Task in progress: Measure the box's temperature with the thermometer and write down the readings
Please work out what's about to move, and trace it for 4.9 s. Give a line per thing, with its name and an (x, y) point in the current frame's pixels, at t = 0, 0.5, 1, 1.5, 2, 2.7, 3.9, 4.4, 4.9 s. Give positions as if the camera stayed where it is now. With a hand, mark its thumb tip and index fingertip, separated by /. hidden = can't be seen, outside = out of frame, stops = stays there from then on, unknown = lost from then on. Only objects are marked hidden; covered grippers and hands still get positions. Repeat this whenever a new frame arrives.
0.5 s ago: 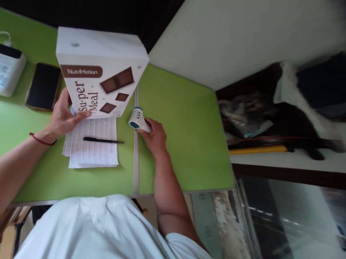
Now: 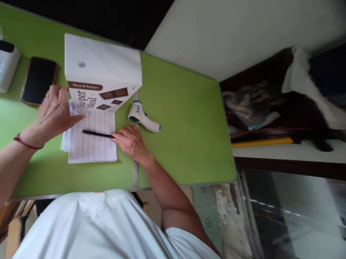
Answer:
black pen: (101, 134) (141, 149) (135, 154) (134, 155) (135, 155) (137, 155) stops
left hand: (84, 114)/(69, 94) (95, 159)/(107, 154) (96, 160)/(108, 154) stops
right hand: (112, 137)/(113, 137) (122, 147)/(122, 146) (116, 151)/(119, 155) (116, 151)/(119, 155) (116, 151)/(119, 155) stops

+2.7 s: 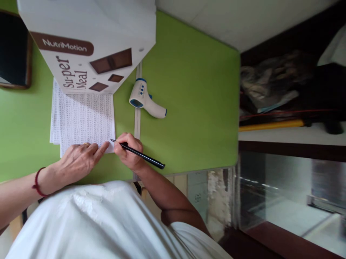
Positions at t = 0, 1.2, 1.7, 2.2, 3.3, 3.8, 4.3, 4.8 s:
white Super Meal box: (90, 53) (90, 53) (90, 53) (90, 53) (89, 52) (80, 34) (96, 48) (97, 50)
white and blue infrared thermometer: (145, 100) (145, 100) (145, 100) (145, 100) (138, 97) (148, 106) (111, 114) (111, 114)
black pen: (138, 153) (140, 151) (141, 151) (139, 151) (82, 112) stops
left hand: (91, 151)/(105, 144) (93, 151)/(106, 144) (93, 152)/(106, 144) (93, 153)/(106, 145) (73, 89)/(58, 55) (69, 81)/(65, 65) (77, 93)/(70, 67) (80, 101)/(71, 68)
right hand: (114, 142)/(118, 147) (117, 141)/(120, 146) (117, 141)/(120, 145) (116, 141)/(119, 145) (133, 109)/(135, 92) (132, 117)/(131, 106) (104, 125)/(103, 124) (103, 124)/(104, 126)

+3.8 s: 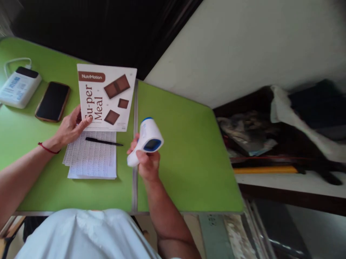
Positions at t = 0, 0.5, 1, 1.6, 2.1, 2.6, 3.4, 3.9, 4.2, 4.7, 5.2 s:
white Super Meal box: (105, 98) (113, 104) (113, 105) (113, 104) (112, 103) (112, 104) (112, 104) (109, 97) (105, 95) (101, 92) (104, 96)
white and blue infrared thermometer: (146, 141) (118, 143) (118, 144) (117, 143) (117, 143) (117, 142) (117, 143) (132, 137) (139, 131) (138, 132) (142, 133)
left hand: (93, 119)/(90, 109) (96, 127)/(93, 110) (97, 132)/(94, 110) (97, 131)/(95, 112) (97, 130)/(95, 112) (98, 129)/(95, 110) (98, 130)/(94, 109) (96, 124)/(84, 92) unknown
right hand: (134, 148)/(134, 139) (112, 151)/(111, 151) (111, 150)/(111, 152) (110, 150)/(110, 150) (110, 150)/(109, 149) (111, 151)/(110, 149) (111, 151)/(110, 150) (123, 149)/(129, 136) (138, 137)/(143, 130) (139, 138)/(141, 131) (115, 144)/(113, 137)

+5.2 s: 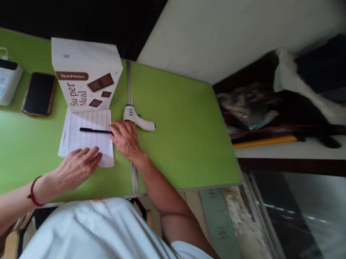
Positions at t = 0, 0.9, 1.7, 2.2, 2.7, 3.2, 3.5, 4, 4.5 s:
white and blue infrared thermometer: (137, 119) (137, 119) (135, 119) (127, 122) stops
black pen: (98, 131) (126, 146) (145, 136) (131, 152) (128, 160) (125, 157) (126, 157) stops
left hand: (96, 161)/(97, 156) (99, 163)/(103, 162) (97, 165)/(104, 163) (96, 166)/(104, 166) (98, 168)/(108, 165) stops
right hand: (110, 134)/(107, 128) (118, 147)/(118, 145) (143, 130)/(143, 124) (139, 141)/(132, 132) (116, 158)/(119, 161) stops

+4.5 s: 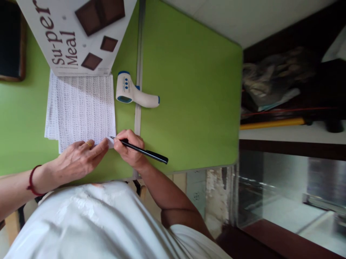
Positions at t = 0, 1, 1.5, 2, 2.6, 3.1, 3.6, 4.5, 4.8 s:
white Super Meal box: (80, 31) (80, 31) (80, 31) (80, 31) (80, 31) (80, 31) (74, 21) (77, 48) (77, 47)
white and blue infrared thermometer: (135, 93) (135, 93) (135, 93) (135, 93) (135, 93) (135, 93) (135, 93) (135, 93) (126, 92)
black pen: (139, 149) (144, 150) (143, 150) (142, 149) (152, 150) (91, 116) (87, 125) (74, 124) (74, 124)
left hand: (94, 150)/(104, 147) (95, 150)/(106, 148) (92, 150)/(106, 147) (95, 149)/(105, 146) (92, 150)/(105, 148) (89, 158)/(94, 158) (62, 63)/(39, 14) (59, 78)/(52, 42) (59, 77)/(52, 49)
right hand: (114, 138)/(118, 144) (117, 138)/(121, 144) (116, 138)/(121, 144) (116, 138)/(120, 143) (123, 137)/(126, 141) (112, 115)/(107, 116) (98, 127)/(97, 123) (120, 107)/(117, 106) (130, 103)/(129, 87)

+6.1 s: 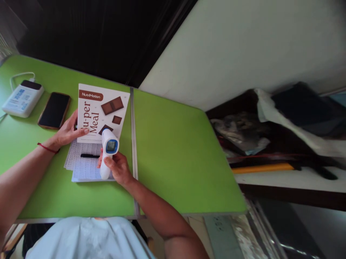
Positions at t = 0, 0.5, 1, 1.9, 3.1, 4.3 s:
white Super Meal box: (102, 114) (102, 114) (102, 114) (102, 113) (101, 104) (101, 104)
white and blue infrared thermometer: (108, 150) (108, 152) (108, 151) (129, 143) (136, 138) (136, 138)
black pen: (93, 156) (93, 156) (93, 156) (93, 156) (99, 154) (139, 183)
left hand: (90, 132)/(91, 117) (91, 133)/(90, 118) (91, 134)/(90, 116) (90, 131)/(87, 110) unknown
right hand: (103, 159)/(102, 160) (102, 160)/(101, 159) (102, 160)/(101, 159) (122, 150)/(119, 152) (109, 158)/(109, 159) (120, 174)/(122, 179)

